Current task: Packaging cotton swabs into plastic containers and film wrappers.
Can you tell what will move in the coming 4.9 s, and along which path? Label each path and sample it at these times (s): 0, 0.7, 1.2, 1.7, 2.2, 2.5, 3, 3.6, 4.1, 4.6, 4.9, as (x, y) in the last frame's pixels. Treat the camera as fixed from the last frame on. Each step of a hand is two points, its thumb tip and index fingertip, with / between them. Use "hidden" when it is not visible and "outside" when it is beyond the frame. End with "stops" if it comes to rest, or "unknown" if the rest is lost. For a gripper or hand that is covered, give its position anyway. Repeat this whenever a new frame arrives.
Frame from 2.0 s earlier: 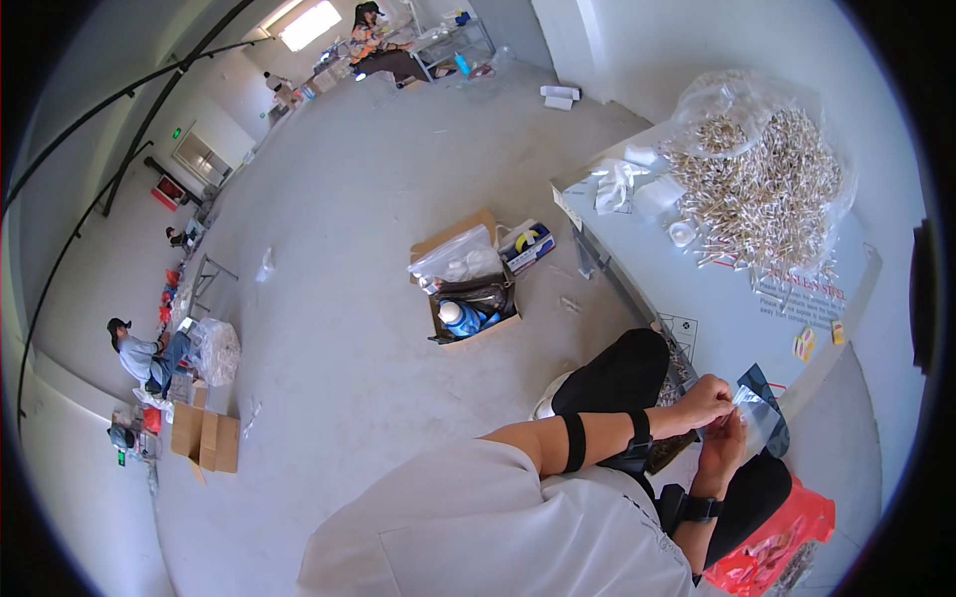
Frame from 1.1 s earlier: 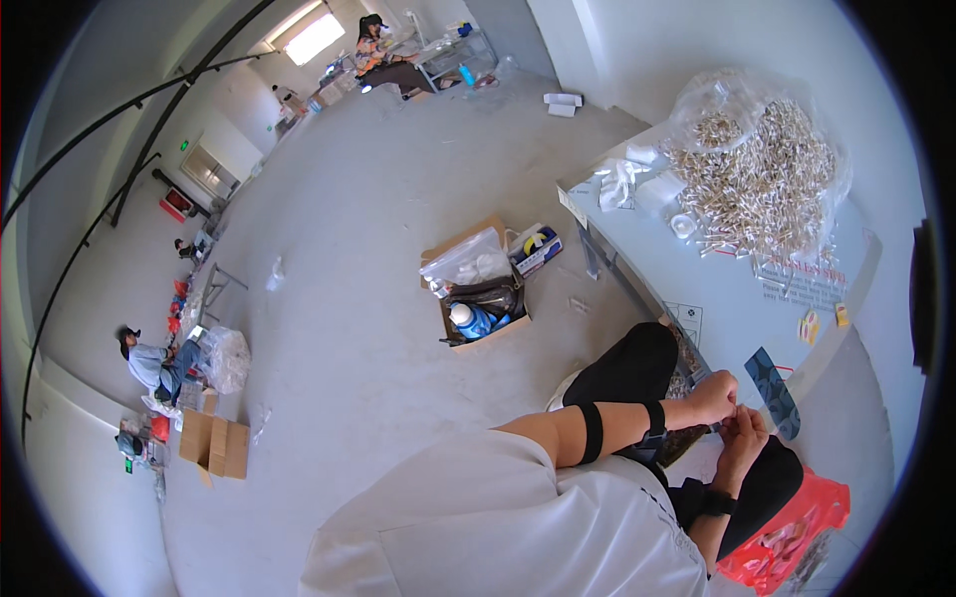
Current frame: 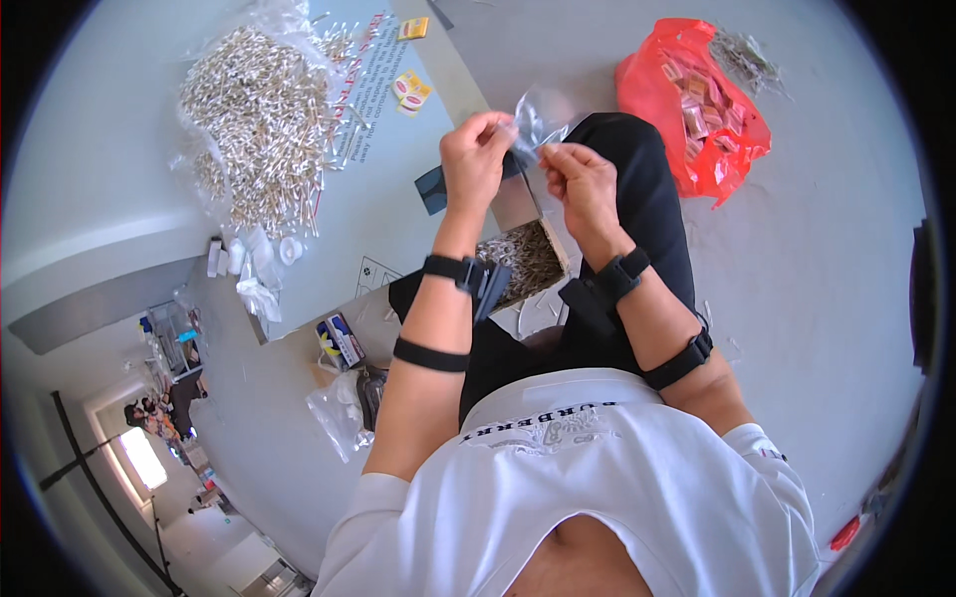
small clear plastic bag: (539, 122) (558, 122) (525, 142) (510, 150) (485, 150) stops
bunch of cotton swabs: hidden hidden hidden hidden hidden hidden (352, 202) (386, 199) (390, 197) (399, 192) (399, 196)
left hand: (508, 128)/(508, 123) (518, 122)/(526, 112) (492, 135)/(489, 133) (437, 151)/(423, 144) (335, 179)/(311, 177) (370, 190)/(344, 176) (373, 223)/(360, 215) (394, 214)/(371, 193) (393, 217)/(375, 203) (403, 210)/(389, 198) (397, 206)/(379, 192)
right hand: (546, 149)/(541, 155) (551, 143)/(548, 151) (507, 174)/(519, 180) (529, 172)/(548, 191) (449, 189)/(458, 183) (425, 174)/(429, 159) (374, 171)/(376, 164) (412, 193)/(405, 171) (420, 176)/(416, 170) stops

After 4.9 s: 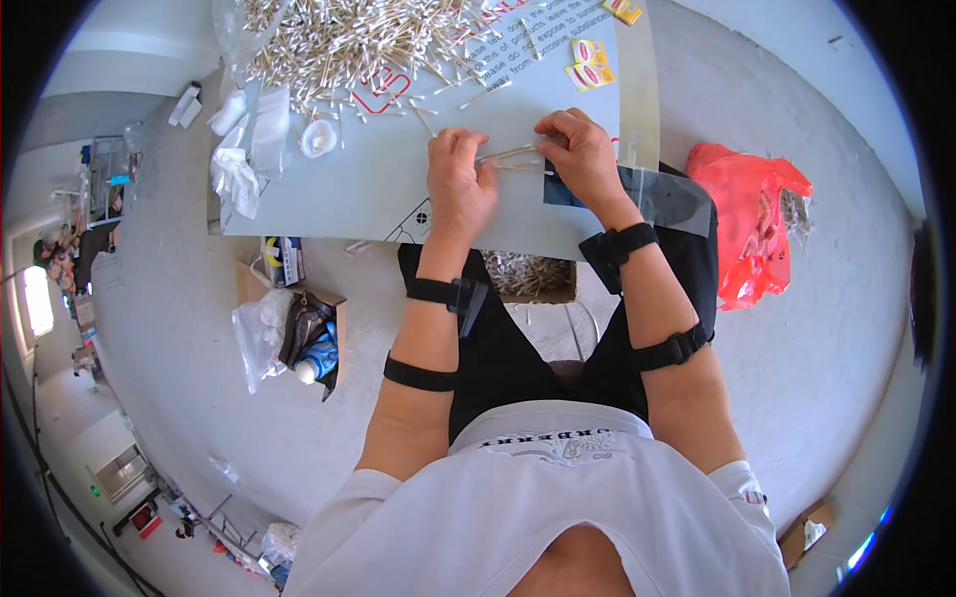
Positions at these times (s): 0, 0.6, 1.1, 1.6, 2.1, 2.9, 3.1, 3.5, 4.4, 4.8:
left hand: (490, 161)/(485, 136) (477, 149)/(480, 136) (455, 118)/(457, 111) (449, 100)/(445, 95) (467, 121)/(466, 118) (497, 145)/(492, 113) (499, 142)/(498, 110) (485, 139)/(471, 105) (440, 89)/(441, 48) (450, 98)/(458, 57)
right hand: (542, 145)/(540, 134) (532, 192)/(533, 134) (528, 179)/(535, 134) (530, 178)/(538, 134) (530, 173)/(538, 131) (523, 115)/(521, 117) (537, 141)/(537, 137) (518, 97)/(528, 82) (467, 71)/(473, 62) (526, 98)/(530, 96)

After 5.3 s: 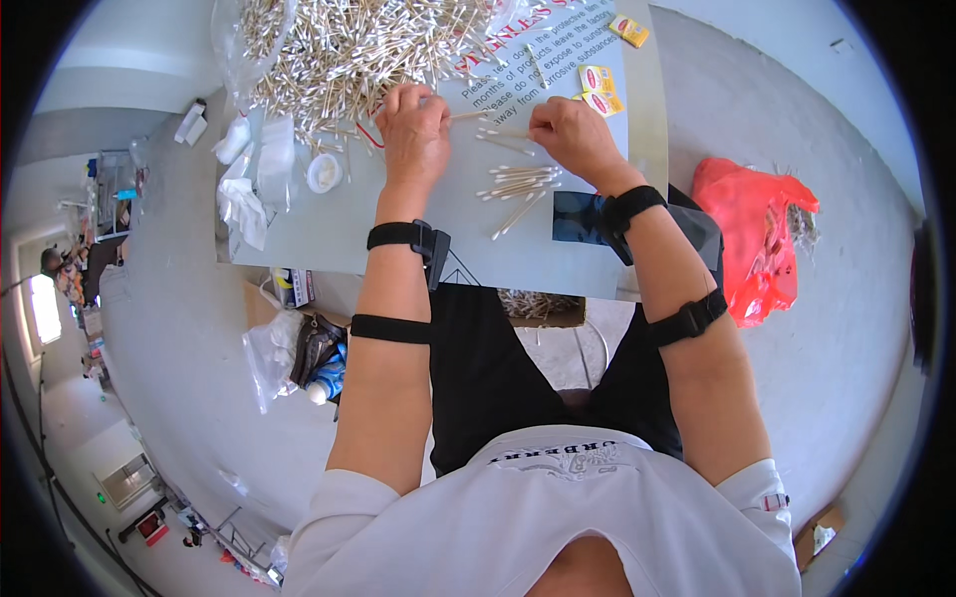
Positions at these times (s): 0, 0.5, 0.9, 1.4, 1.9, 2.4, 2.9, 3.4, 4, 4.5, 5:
bunch of cotton swabs: (521, 182) (521, 182) (521, 182) (521, 182) (527, 170) (565, 172) (558, 179) (545, 177) (556, 187) (567, 168) (573, 174)
left hand: (445, 124)/(446, 113) (479, 148)/(481, 129) (460, 145)/(463, 129) (452, 131)/(452, 124) (501, 161)/(500, 151) (562, 207)/(550, 146) (534, 159)/(511, 123) (547, 228)/(548, 223) (576, 251)/(564, 188) (578, 192)/(551, 133) (587, 194)/(549, 135)
right hand: (538, 130)/(538, 133) (536, 124)/(532, 125) (530, 129)/(530, 126) (532, 139)/(527, 138) (552, 131)/(548, 129) (594, 136)/(575, 126) (597, 150)/(579, 134) (563, 183)/(561, 168) (602, 171)/(600, 166) (610, 167)/(605, 154) (613, 171)/(608, 159)

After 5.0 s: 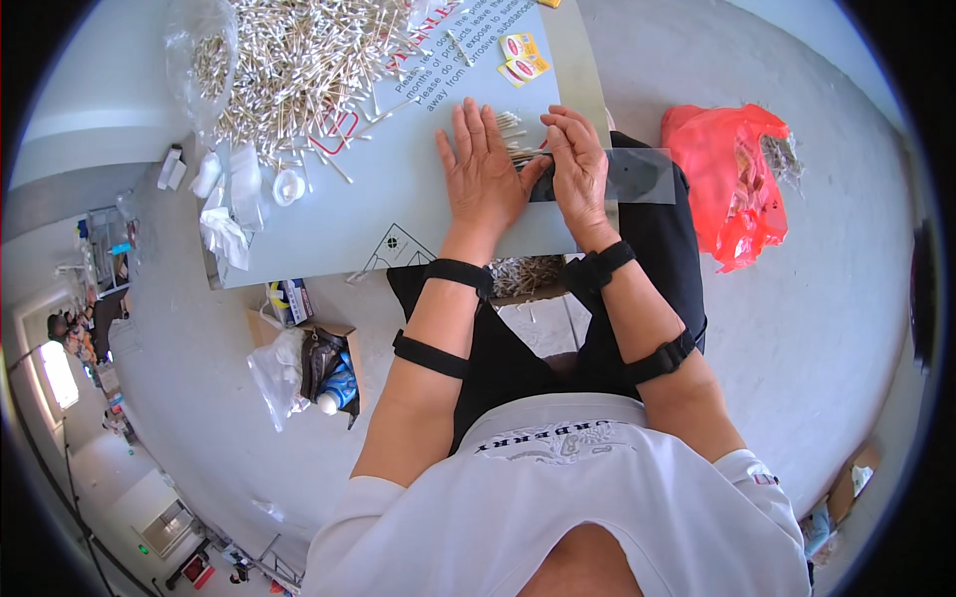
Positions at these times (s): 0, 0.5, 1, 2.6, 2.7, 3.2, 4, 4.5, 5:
left hand: (535, 159)/(485, 110) (469, 129)/(440, 102) (538, 193)/(490, 136) (536, 210)/(509, 151) (538, 219)/(518, 157) (535, 220)/(521, 160) (535, 216)/(505, 156) unknown
right hand: (552, 129)/(546, 119) (532, 112)/(522, 99) (547, 126)/(538, 116) (538, 140)/(536, 134) (554, 130)/(552, 125) (546, 183)/(545, 177) (547, 178)/(548, 176) (547, 183)/(547, 174) (547, 183)/(545, 167)

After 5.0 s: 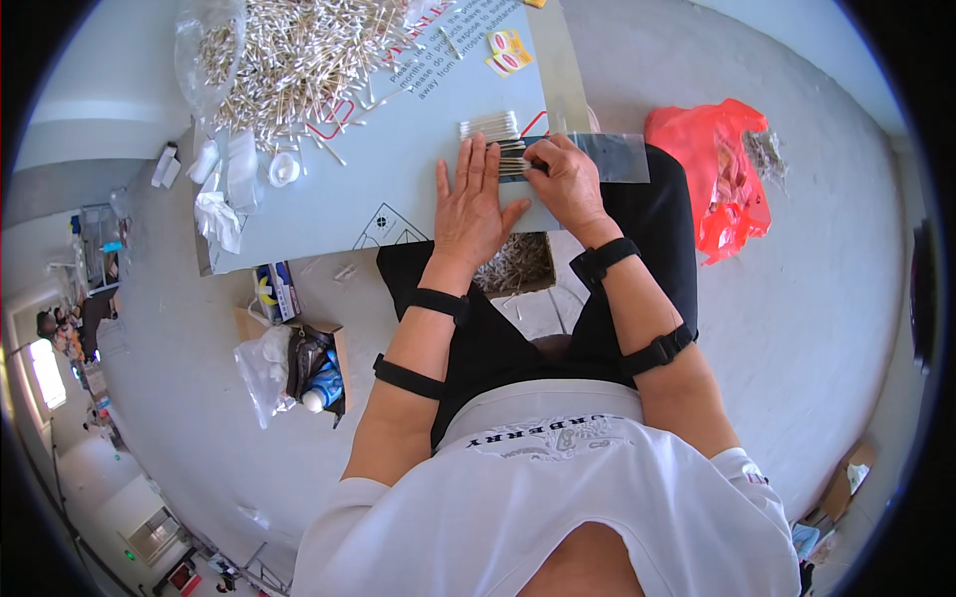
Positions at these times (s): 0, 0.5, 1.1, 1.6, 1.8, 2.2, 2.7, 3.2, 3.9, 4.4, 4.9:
bunch of cotton swabs: (499, 146) (498, 148) (498, 149) (498, 148) (501, 149) (500, 148) (504, 155) (506, 154) (508, 155) (504, 154) (523, 157)
pair of cotton swabs: hidden hidden hidden hidden hidden (484, 122) (484, 118) (481, 82) stops
left hand: (521, 202)/(491, 144) (525, 205)/(491, 148) (525, 206)/(490, 149) (525, 206)/(491, 145) (525, 206)/(492, 146) (525, 205)/(492, 146) (519, 198)/(494, 144) (520, 193)/(495, 140) (523, 187)/(498, 136) (498, 151)/(473, 115) (491, 131)/(486, 108)
right hand: (531, 168)/(530, 153) (522, 148)/(519, 142) (519, 146)/(521, 145) (517, 138)/(517, 138) (516, 127)/(514, 126) (513, 125)/(512, 123) (509, 118)/(509, 118) (524, 121)/(525, 117) (518, 137)/(525, 138) (532, 123)/(529, 115) (551, 125)/(541, 111)

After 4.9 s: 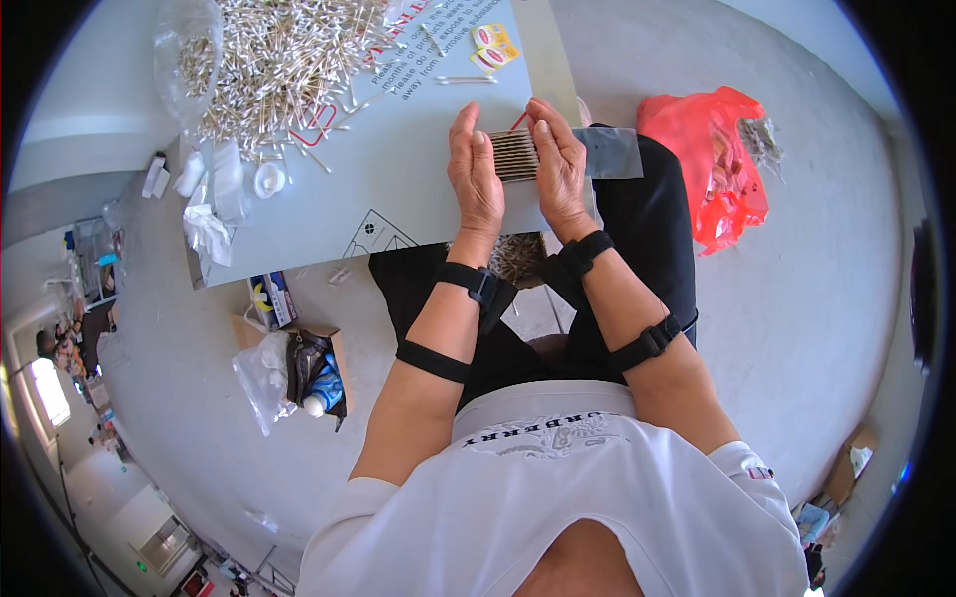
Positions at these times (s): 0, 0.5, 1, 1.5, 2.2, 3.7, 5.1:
small clear plastic bag: (609, 154) (609, 154) (604, 146) (601, 146) (600, 145) (581, 153) (577, 150)
bunch of cotton swabs: (511, 155) (518, 154) (522, 151) (525, 144) (549, 150) (562, 153) (558, 151)
yellow paper label: (494, 55) (494, 55) (494, 55) (494, 55) (494, 55) (494, 55) (535, 153)
left hand: (476, 130)/(470, 106) (533, 185)/(507, 129) (536, 182)/(509, 126) (547, 170)/(506, 119) (572, 186)/(538, 132) (518, 105)/(501, 88) (522, 148)/(516, 150)
right hand: (539, 121)/(528, 106) (541, 173)/(526, 136) (566, 155)/(571, 155) (563, 150)/(570, 146) (563, 149)/(570, 150) (598, 138)/(589, 137) (580, 133)/(575, 137)

